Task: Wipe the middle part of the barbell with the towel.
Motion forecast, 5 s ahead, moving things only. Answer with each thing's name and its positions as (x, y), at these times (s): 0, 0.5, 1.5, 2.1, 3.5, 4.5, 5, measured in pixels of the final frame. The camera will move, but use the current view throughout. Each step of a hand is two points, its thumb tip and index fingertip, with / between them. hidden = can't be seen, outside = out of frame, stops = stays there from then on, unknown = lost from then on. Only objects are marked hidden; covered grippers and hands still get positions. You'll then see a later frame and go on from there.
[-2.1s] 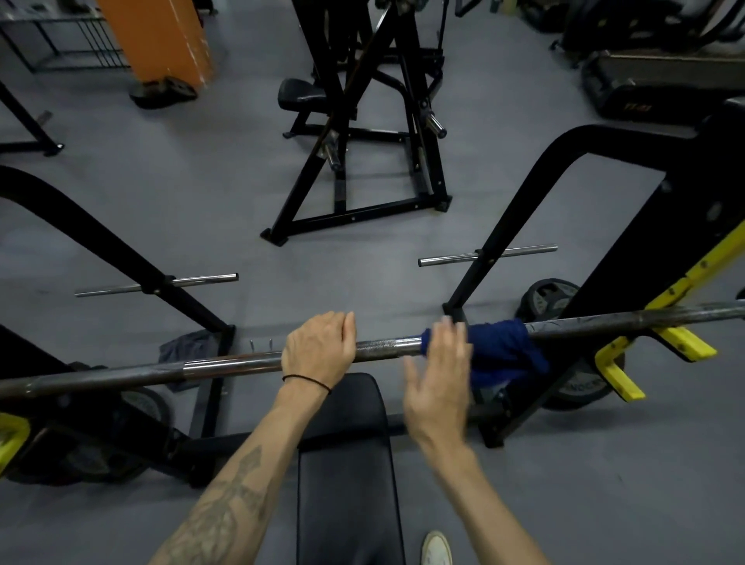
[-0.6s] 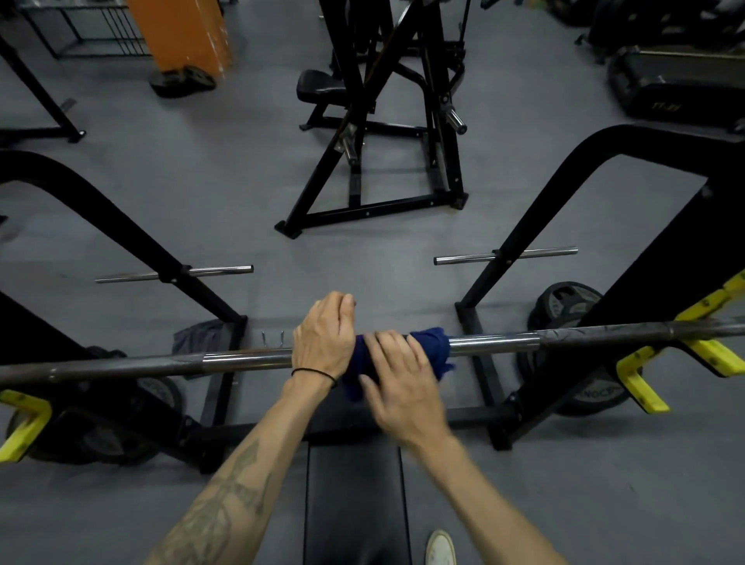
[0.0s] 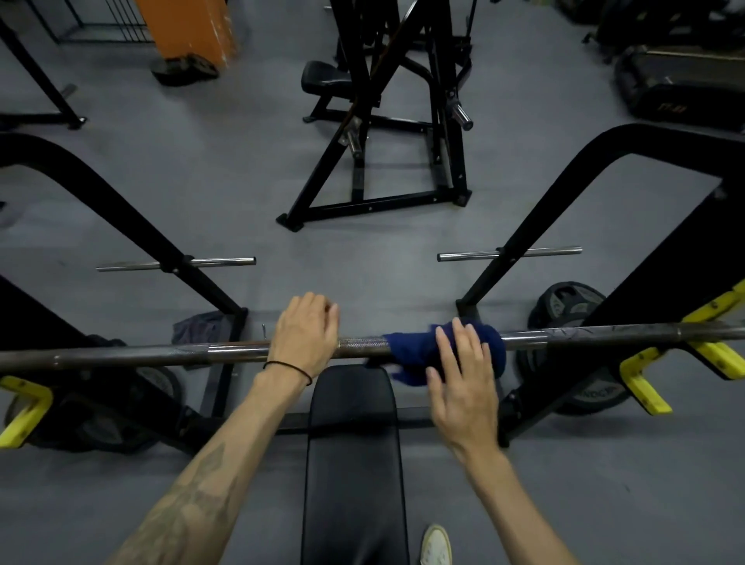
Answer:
blue towel: (440, 353) (439, 349) (397, 340) (420, 355) (409, 345) (460, 361) (486, 365)
left hand: (333, 305)/(325, 319) (340, 304)/(332, 317) (340, 306)/(332, 317) (340, 305)/(334, 316) (341, 305)/(335, 320) (387, 310)/(376, 336) (356, 290)/(366, 302)
right hand: (430, 363)/(445, 326) (377, 363)/(410, 325) (356, 378)/(375, 332) (439, 368)/(455, 328) (428, 366)/(433, 327) (485, 346)/(495, 316) (497, 349)/(509, 318)

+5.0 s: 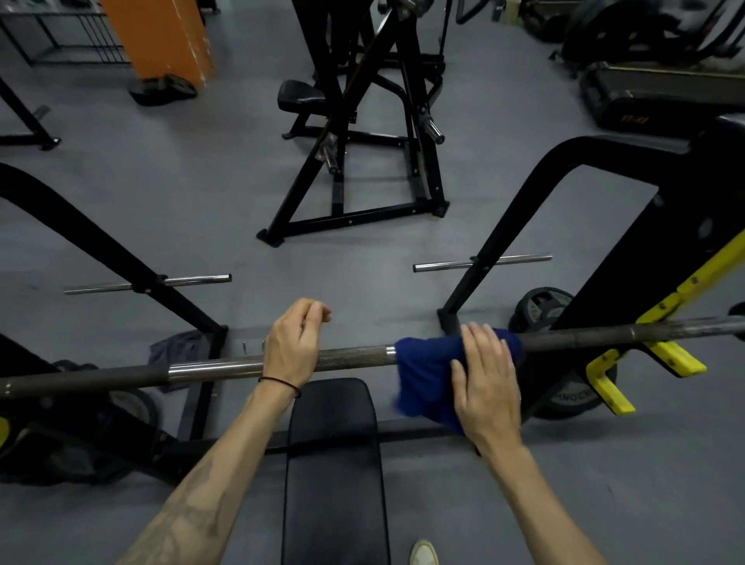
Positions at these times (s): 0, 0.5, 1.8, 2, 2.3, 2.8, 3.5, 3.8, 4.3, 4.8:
blue towel: (448, 373) (478, 370) (452, 375) (420, 340) (484, 371) (510, 371) (399, 347) (471, 340) (431, 342) (409, 332)
left hand: (315, 304)/(327, 316) (339, 312)/(333, 320) (355, 324)/(342, 294) (357, 329)/(347, 316) (356, 320)/(341, 340) (362, 311)/(340, 334) (356, 326)/(344, 337) (359, 322)/(344, 335) (359, 325)/(345, 334) (365, 332)/(348, 331)
right hand: (458, 357)/(469, 326) (470, 347)/(475, 326) (464, 350)/(484, 322) (361, 380)/(384, 339) (455, 350)/(480, 325) (454, 343)/(478, 321) (410, 377)/(415, 337) (389, 365)/(421, 330) (369, 373)/(391, 334) (381, 380)/(393, 338)

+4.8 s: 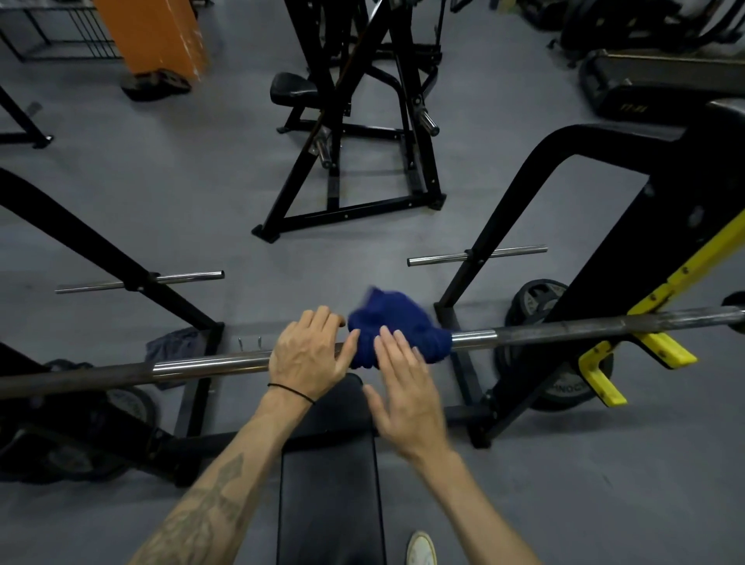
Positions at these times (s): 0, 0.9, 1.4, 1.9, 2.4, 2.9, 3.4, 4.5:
blue towel: (396, 328) (423, 343) (414, 350) (462, 344) (484, 350) (489, 354) (481, 346) (478, 349)
left hand: (352, 329)/(335, 327) (350, 328)/(333, 329) (347, 328)/(336, 335) (393, 327)/(372, 350) (392, 325)/(372, 345) (388, 321)/(382, 312) (388, 324)/(385, 311) (391, 328)/(388, 305)
right hand: (367, 377)/(380, 335) (397, 376)/(409, 330) (425, 368)/(439, 324) (473, 347)/(492, 312) (481, 341)/(498, 314) (443, 344)/(472, 318) (404, 360)/(438, 324) (494, 338)/(512, 311)

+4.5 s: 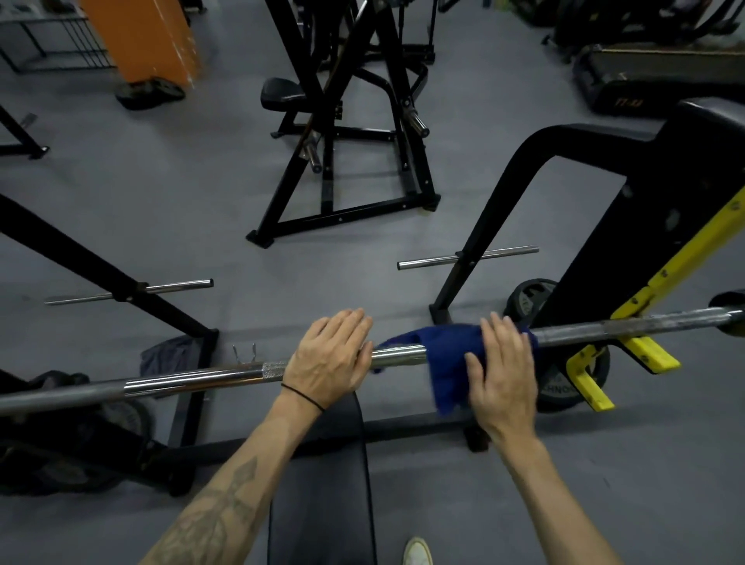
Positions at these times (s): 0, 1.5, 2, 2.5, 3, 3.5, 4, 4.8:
blue towel: (456, 358) (533, 347) (524, 346) (502, 353) (473, 361) (482, 363) (466, 380) (534, 351)
left hand: (366, 339)/(364, 315) (388, 373)/(391, 339) (384, 364)/(387, 326) (386, 368)/(393, 333) (381, 361)/(386, 333) (380, 369)/(384, 336) (379, 372)/(382, 334) (380, 372)/(383, 340)
right hand: (471, 347)/(490, 318) (493, 348)/(521, 320) (468, 353)/(496, 328) (446, 373)/(459, 346) (419, 363)/(431, 332) (438, 371)/(444, 329) (472, 363)/(473, 326) (429, 354)/(464, 319)

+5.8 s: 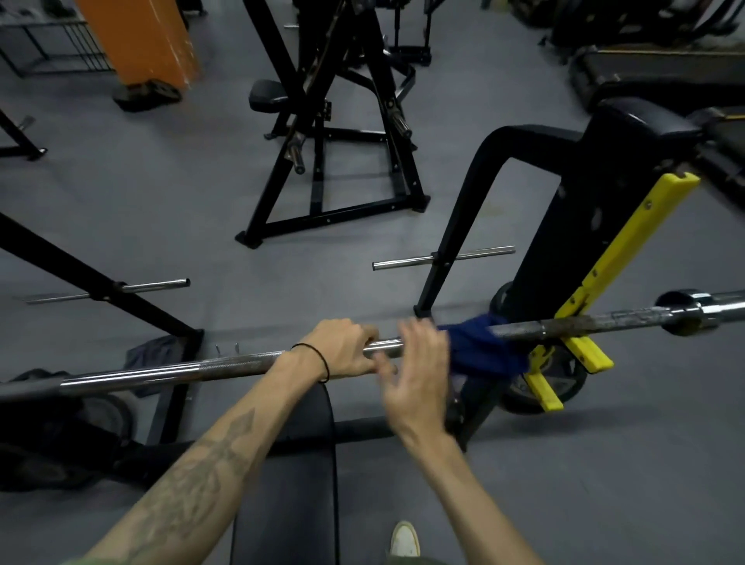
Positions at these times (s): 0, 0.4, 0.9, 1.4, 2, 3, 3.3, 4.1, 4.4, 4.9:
blue towel: (477, 347) (494, 336) (469, 342) (458, 345) (416, 347) (423, 369) (471, 334) (409, 353) (445, 358) (410, 355)
left hand: (392, 362)/(366, 348) (378, 327)/(362, 315) (367, 324)/(353, 310) (367, 323)/(351, 306) (363, 326)/(346, 307) stops
right hand: (383, 343)/(407, 322) (424, 330)/(447, 313) (381, 345)/(406, 317) (382, 358)/(410, 319) (422, 367)/(431, 325) (445, 369)/(451, 327) (402, 371)/(435, 331) (431, 354)/(428, 322) (375, 366)/(399, 327) (373, 380)/(390, 335)

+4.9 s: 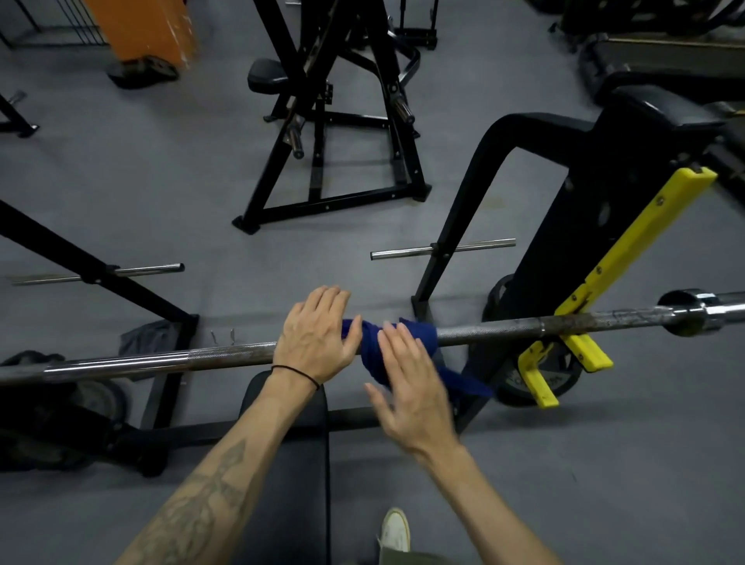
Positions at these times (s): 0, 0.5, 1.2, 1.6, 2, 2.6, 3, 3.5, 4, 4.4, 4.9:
blue towel: (405, 352) (388, 347) (477, 347) (448, 355) (393, 358) (487, 337) (418, 357) (460, 354) (482, 340) (445, 344) (471, 355)
left hand: (355, 318)/(342, 300) (353, 318)/(342, 300) (354, 311)/(335, 335) (348, 312)/(330, 339) (345, 311)/(333, 325) (355, 313)/(340, 297) (360, 316)/(348, 282) (359, 316)/(346, 279) (357, 313)/(344, 279) stops
right hand: (366, 376)/(384, 330) (391, 375)/(400, 332) (492, 341)/(512, 312) (465, 342)/(478, 312) (403, 364)/(412, 322) (506, 338)/(524, 311) (452, 354)/(467, 315) (486, 337)/(503, 308) (494, 329)/(508, 316) (473, 343)/(485, 313) (493, 341)/(503, 314)

